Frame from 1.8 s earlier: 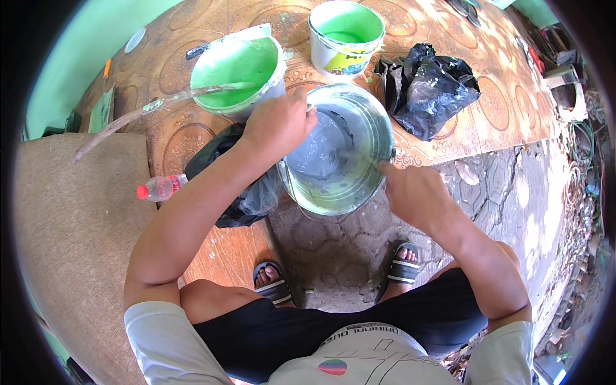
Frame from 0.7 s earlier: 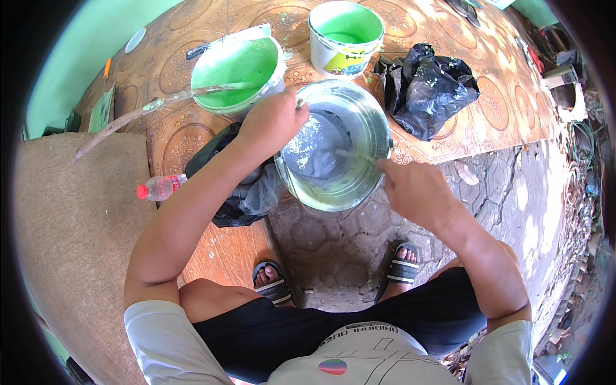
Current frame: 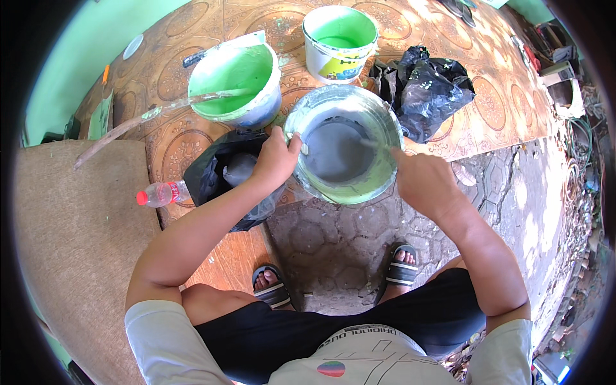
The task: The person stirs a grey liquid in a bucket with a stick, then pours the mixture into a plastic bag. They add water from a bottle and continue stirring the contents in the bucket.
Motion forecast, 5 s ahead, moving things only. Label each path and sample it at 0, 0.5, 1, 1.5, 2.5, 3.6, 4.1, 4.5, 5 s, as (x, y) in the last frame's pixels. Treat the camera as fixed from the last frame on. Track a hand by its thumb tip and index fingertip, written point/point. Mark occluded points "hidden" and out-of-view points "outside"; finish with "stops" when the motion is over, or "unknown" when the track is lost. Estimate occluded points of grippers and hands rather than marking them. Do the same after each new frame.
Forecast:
short wooden stirring stick: (381, 147) (375, 144) (369, 144) (371, 139) (381, 140) (369, 141) (368, 159) (367, 143) (362, 164)
left hand: (299, 134)/(283, 137) (300, 134)/(283, 137) (300, 134)/(283, 138) (304, 129)/(287, 133) (314, 119)/(296, 116) (310, 118)/(293, 114) stops
right hand: (407, 170)/(404, 160) (400, 174)/(396, 159) (392, 176)/(386, 156) (394, 172)/(388, 149) (406, 171)/(403, 161) (402, 170)/(398, 161) (400, 175)/(399, 167) (399, 173)/(399, 166) (396, 182)/(396, 178)

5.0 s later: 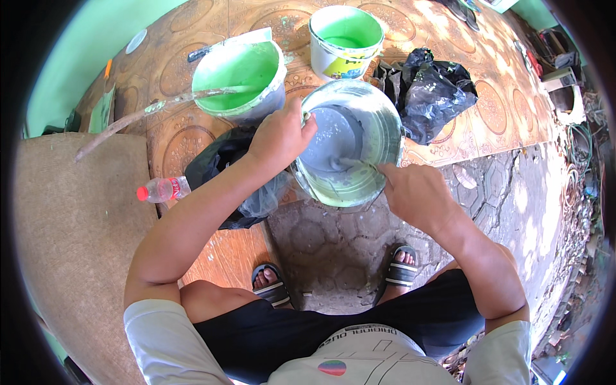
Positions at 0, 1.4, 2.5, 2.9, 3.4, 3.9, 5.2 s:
short wooden stirring stick: (366, 165) (366, 144) (379, 141) (378, 151) (377, 141) (378, 135) (349, 97)
left hand: (312, 117)/(295, 114) (312, 116)/(294, 113) (308, 114)/(293, 108) (311, 114)/(292, 110) (305, 111)/(287, 110) (300, 121)/(283, 126) (305, 125)/(287, 125)
right hand: (398, 183)/(399, 179) (397, 173)/(388, 151) (405, 168)/(401, 156) (405, 171)/(404, 168) (405, 163)/(402, 157) (400, 151)/(399, 145) (377, 75)/(388, 56)

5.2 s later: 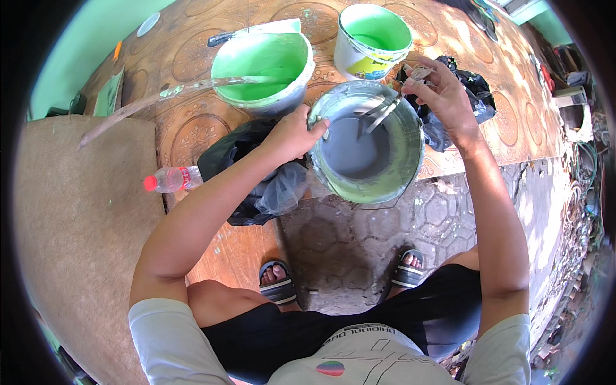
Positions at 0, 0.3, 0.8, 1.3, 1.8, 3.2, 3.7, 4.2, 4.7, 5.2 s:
short wooden stirring stick: (393, 104) (384, 108) (379, 101) (387, 95) stops
clear plastic bag of grey liquid: (276, 187) (276, 187) (276, 187) (263, 173) (266, 173) (265, 170) (245, 170) (286, 213) (330, 206) (334, 196)
left hand: (329, 123)/(309, 121) (314, 124)/(294, 111) (239, 138)/(232, 143) (245, 168)/(240, 165) (249, 165)/(245, 163) (249, 155)/(249, 154) (228, 152)/(226, 147) (303, 158)/(307, 138) (375, 173)/(368, 167) (367, 167)/(361, 160)
right hand: (410, 81)/(419, 63) (402, 75)/(420, 53) (397, 73)/(429, 53) (407, 69)/(437, 56) (394, 72)/(417, 54) (308, 165)/(310, 135) (270, 191)/(279, 122) (258, 232)/(270, 144) (324, 191)/(308, 179) (335, 181)/(309, 173)

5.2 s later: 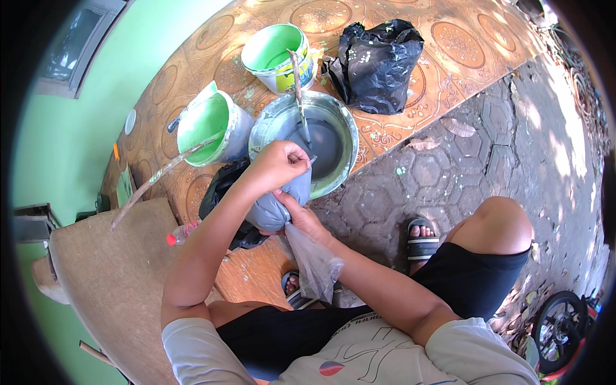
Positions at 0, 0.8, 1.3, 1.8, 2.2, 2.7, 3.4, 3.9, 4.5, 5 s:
left hand: (308, 165)/(305, 162) (304, 167)/(290, 166) (306, 166)/(290, 170) (305, 167)/(289, 170) (305, 167)/(288, 171) (312, 183)/(287, 170) (307, 187)/(287, 174) (305, 185)/(286, 173) stops
right hand: (277, 190)/(269, 192) (285, 179)/(269, 187) (288, 177)/(268, 190) (289, 179)/(272, 191) (285, 180)/(272, 192) (291, 182)/(272, 194) (286, 184)/(272, 195) (287, 185)/(271, 197) (287, 185)/(271, 197) (282, 186)/(272, 197)

